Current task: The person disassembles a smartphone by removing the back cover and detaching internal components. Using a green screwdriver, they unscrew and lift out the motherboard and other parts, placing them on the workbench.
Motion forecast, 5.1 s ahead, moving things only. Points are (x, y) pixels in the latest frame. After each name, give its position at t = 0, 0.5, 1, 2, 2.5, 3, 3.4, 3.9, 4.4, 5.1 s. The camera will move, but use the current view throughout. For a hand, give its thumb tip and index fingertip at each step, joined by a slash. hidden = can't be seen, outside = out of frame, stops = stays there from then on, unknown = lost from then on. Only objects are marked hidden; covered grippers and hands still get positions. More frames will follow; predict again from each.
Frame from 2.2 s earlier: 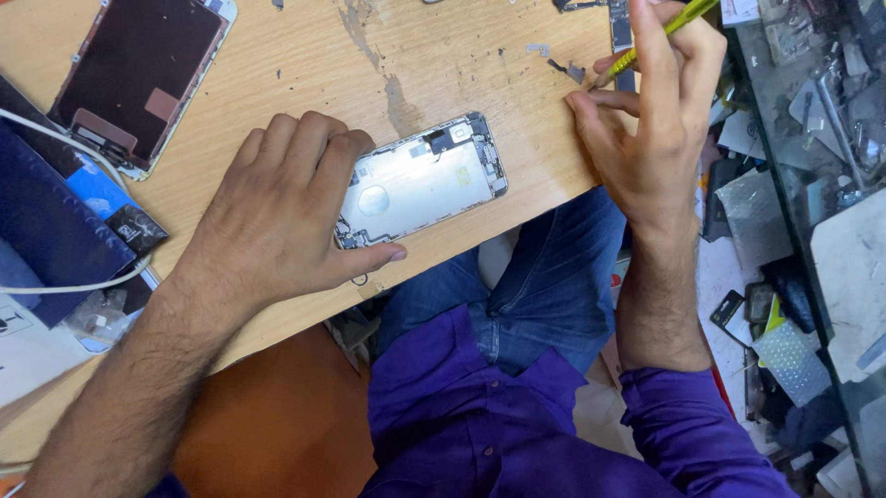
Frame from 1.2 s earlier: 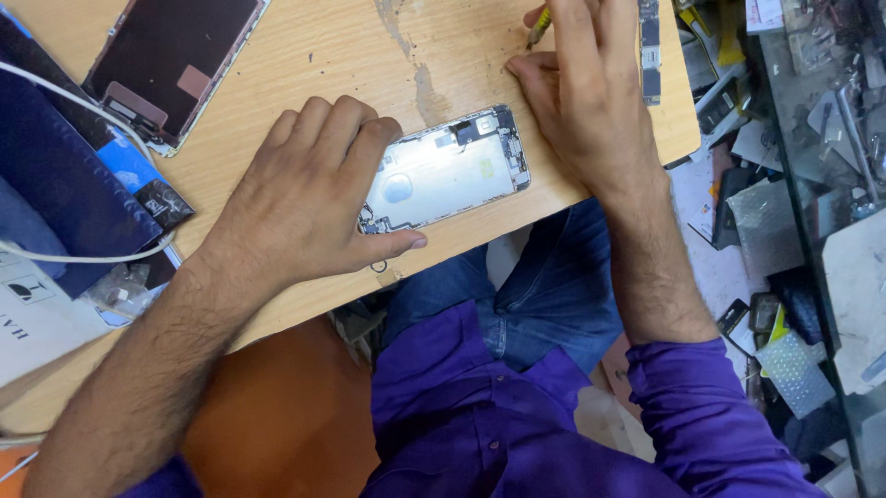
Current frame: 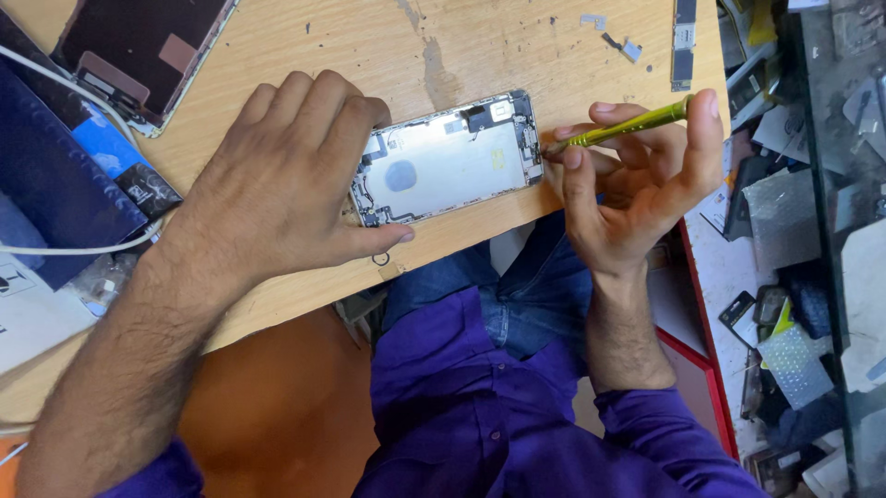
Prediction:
green screwdriver: (620, 129) (623, 87) (604, 74) (581, 70) (579, 75) (595, 120) (645, 129) (594, 174) (606, 185) (607, 165)
right hand: (582, 145)/(703, 120) (584, 122)/(703, 62) (571, 112)/(670, 29) (556, 103)/(647, 7) (552, 115)/(626, 37) (552, 144)/(652, 107) (595, 145)/(740, 134) (563, 177)/(669, 171) (570, 179)/(681, 190) (579, 164)/(682, 154)

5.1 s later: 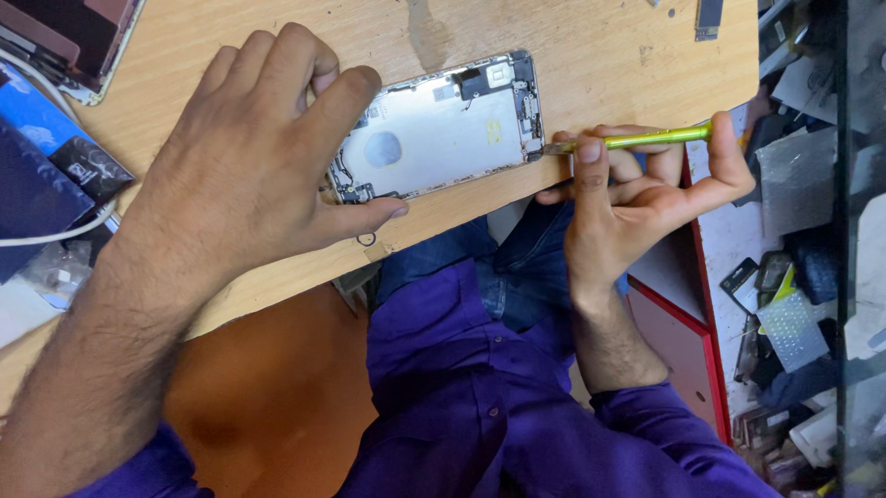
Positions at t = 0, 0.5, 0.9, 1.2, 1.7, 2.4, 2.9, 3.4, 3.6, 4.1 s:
green screwdriver: (630, 140) (660, 147) (643, 127) (636, 136) (646, 108) (643, 102) (632, 130) (625, 123) (614, 131) (576, 151)
right hand: (597, 138)/(719, 130) (621, 145)/(762, 160) (604, 131)/(754, 147) (596, 133)/(738, 157) (596, 115)/(743, 113) (594, 115)/(744, 106) (593, 121)/(728, 135) (577, 116)/(711, 126) (567, 123)/(695, 129) (546, 138)/(623, 164)

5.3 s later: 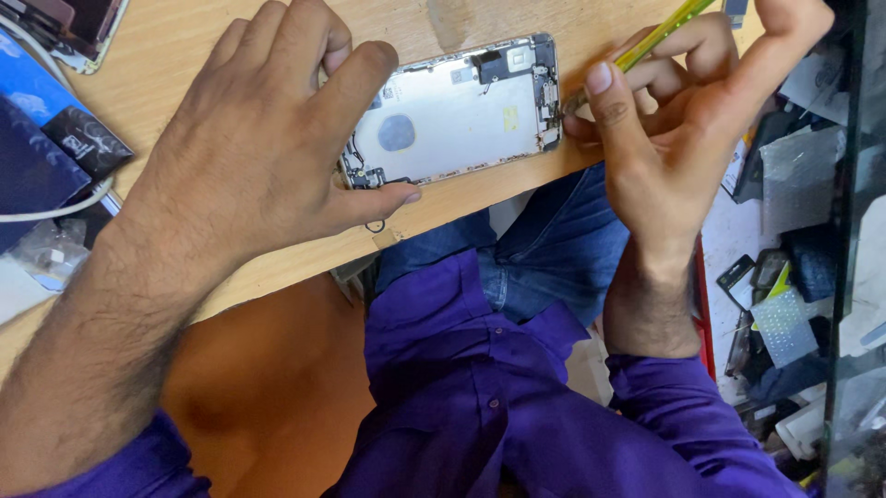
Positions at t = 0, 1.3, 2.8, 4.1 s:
green screwdriver: (642, 48) (688, 106) (417, 127) (384, 158)
opened silver smartphone housing: (451, 112) (449, 112) (337, 106) (339, 107)
left hand: (401, 196)/(377, 67) (397, 196)/(371, 65) (348, 273)/(288, 31) (351, 261)/(317, 40)
right hand: (604, 87)/(739, 15) (639, 103)/(824, 108) (416, 144)/(462, 87) (370, 172)/(377, 159)

